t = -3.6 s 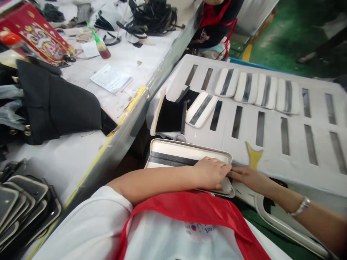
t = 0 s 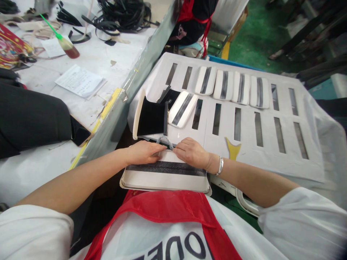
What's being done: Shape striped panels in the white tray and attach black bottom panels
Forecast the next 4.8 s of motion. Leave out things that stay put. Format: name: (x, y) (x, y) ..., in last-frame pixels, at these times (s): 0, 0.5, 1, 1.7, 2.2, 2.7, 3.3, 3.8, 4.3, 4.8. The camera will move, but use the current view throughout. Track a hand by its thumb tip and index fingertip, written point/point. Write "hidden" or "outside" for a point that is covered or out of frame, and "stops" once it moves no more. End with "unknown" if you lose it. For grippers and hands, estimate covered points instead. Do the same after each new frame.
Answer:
black bag with white striped bottom panel: (166, 170) (166, 169) (165, 168) (163, 169) (190, 164) (171, 172) (163, 177) (164, 173) (165, 171) (165, 169)
left hand: (159, 158)/(167, 149) (159, 159)/(168, 151) (159, 159)/(171, 151) (171, 155)/(173, 155) unknown
right hand: (175, 152)/(177, 153) (175, 154)/(176, 155) (179, 155)/(177, 154) (186, 156)/(184, 155) (193, 155)/(187, 154) (183, 169)/(181, 170) (173, 203)/(171, 195) (170, 195)/(173, 196) (172, 192)/(176, 197) (172, 187)/(174, 188)

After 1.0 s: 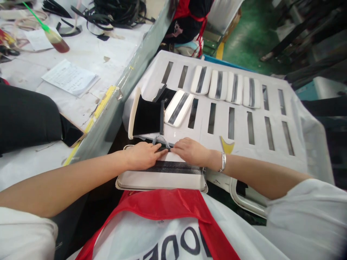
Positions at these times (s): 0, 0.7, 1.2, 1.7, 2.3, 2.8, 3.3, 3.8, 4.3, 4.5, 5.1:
black bag with white striped bottom panel: (162, 168) (160, 168) (187, 163) (168, 172) (160, 176) (161, 172) stops
left hand: (156, 159)/(168, 151) (168, 155)/(169, 154) unknown
right hand: (176, 154)/(174, 153) (183, 156)/(181, 154) (190, 154)/(184, 153) (180, 168)/(178, 169) (170, 202)/(168, 194) (167, 195)/(170, 195) (170, 191)/(173, 196) (169, 186)/(171, 187) (171, 187)/(174, 186) (182, 194)/(188, 183) (183, 188)/(185, 191)

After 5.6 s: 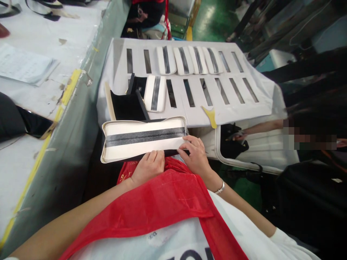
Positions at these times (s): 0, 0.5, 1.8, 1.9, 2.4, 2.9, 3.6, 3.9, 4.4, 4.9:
black bag with white striped bottom panel: (145, 137) (150, 136) (145, 136) (144, 136) (148, 135) (152, 138) (153, 137) (157, 136) (148, 135) (145, 134)
left hand: (161, 156)/(163, 152) (166, 157)/(168, 150) (116, 156)/(116, 153) (115, 156)/(114, 148) (117, 154)/(114, 138) (170, 120)/(173, 117) (169, 125)/(174, 121) (160, 125)/(167, 118) (121, 121)/(128, 120) (120, 122)/(126, 120)
right hand: (181, 149)/(181, 150) (181, 146)/(179, 140) (133, 155)/(131, 151) (130, 161)/(126, 155) (165, 160)/(158, 154) (181, 119)/(178, 115) (182, 125)/(176, 120) (172, 120)/(170, 121) (133, 121)/(128, 121) (140, 121)/(132, 119)

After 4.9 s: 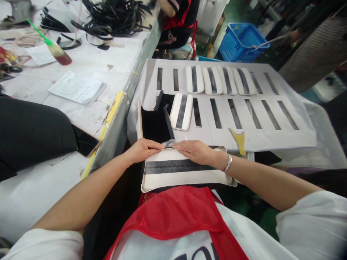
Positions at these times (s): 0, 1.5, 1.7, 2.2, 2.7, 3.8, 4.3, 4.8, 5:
black bag with white striped bottom panel: (186, 167) (190, 166) (190, 168) (189, 169) (193, 170) hidden hidden hidden (187, 169)
yellow plastic scraper: (239, 139) (239, 139) (239, 139) (239, 139) (239, 139) (239, 139) (249, 137) (268, 125) (260, 127)
left hand: (162, 151)/(165, 148) (165, 160)/(169, 153) (168, 163)/(169, 154) (169, 164)/(167, 155) (227, 159)/(237, 155) unknown
right hand: (181, 151)/(171, 148) (189, 150)/(194, 146) (197, 150)/(202, 147) (215, 150)/(220, 148) (238, 169)/(239, 171) (296, 141)/(302, 140) (257, 135)/(259, 138) (263, 140)/(247, 140) (261, 150)/(249, 142)

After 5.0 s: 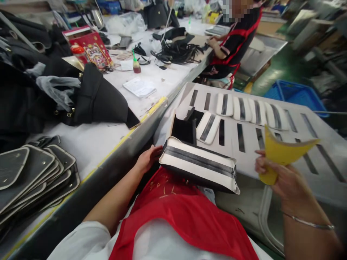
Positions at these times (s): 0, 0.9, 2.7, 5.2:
black bag with white striped bottom panel: (200, 162) (197, 161) (207, 167) (199, 162)
yellow plastic scraper: (279, 153) (272, 177) (231, 174) (251, 208)
left hand: (154, 145)/(161, 147) (174, 145)/(174, 135) (245, 163)/(233, 167) (236, 168)/(237, 160)
right hand: (267, 157)/(259, 152) (278, 170)/(256, 167) (239, 161)/(236, 165) (259, 194)/(255, 207)

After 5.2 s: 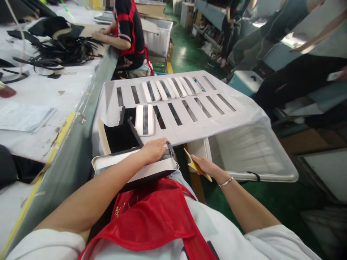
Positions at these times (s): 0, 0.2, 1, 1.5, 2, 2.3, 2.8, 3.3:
yellow plastic scraper: (196, 165) (197, 149) (185, 137) (176, 129) (187, 143) (191, 148) (189, 170) (190, 169)
left hand: (165, 148)/(166, 139) (165, 151)/(167, 143) (164, 149)/(168, 146) (165, 148)/(169, 147) (163, 147)/(165, 140) (169, 170)/(169, 153) (172, 175)/(172, 168) (171, 174)/(174, 159)
right hand: (190, 155)/(193, 166) (193, 137)/(193, 149) unknown

